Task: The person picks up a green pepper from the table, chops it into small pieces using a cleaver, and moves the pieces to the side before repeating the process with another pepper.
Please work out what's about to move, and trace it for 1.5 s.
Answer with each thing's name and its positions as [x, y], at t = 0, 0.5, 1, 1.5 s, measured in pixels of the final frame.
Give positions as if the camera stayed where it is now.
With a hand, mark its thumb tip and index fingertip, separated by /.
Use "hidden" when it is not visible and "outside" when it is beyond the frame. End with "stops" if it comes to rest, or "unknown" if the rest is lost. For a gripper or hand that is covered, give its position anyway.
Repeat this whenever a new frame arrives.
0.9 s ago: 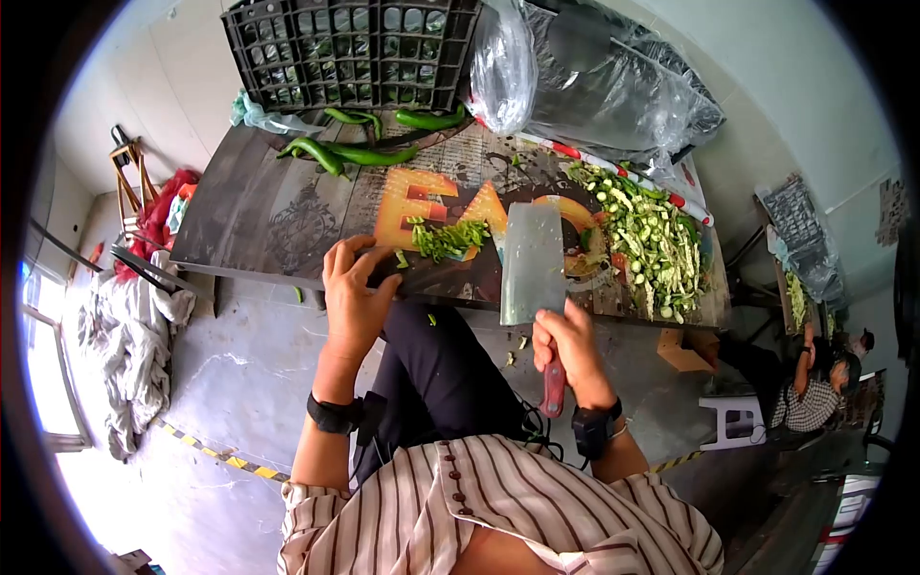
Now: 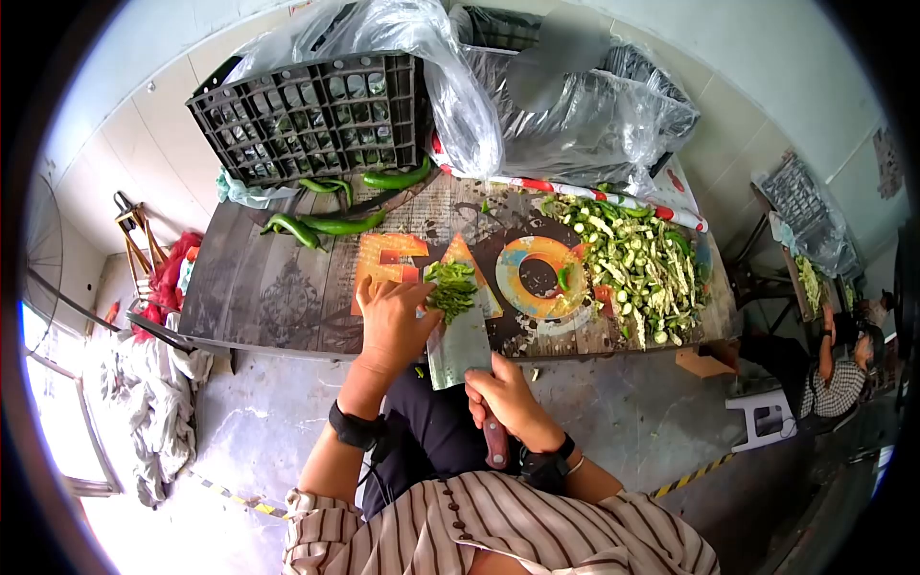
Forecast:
cleaver with red handle: [461, 352] [461, 347] [463, 355] [497, 285]
bunch of chopped green pepper pieces: [451, 287] [450, 287] [451, 291] [468, 211]
left hand: [436, 309]/[431, 286] [372, 327]/[366, 301] [416, 294]/[418, 280] [331, 298]/[321, 277]
right hand: [466, 369]/[466, 370] [467, 370]/[468, 370] [470, 371]/[471, 373] [511, 296]/[515, 311]

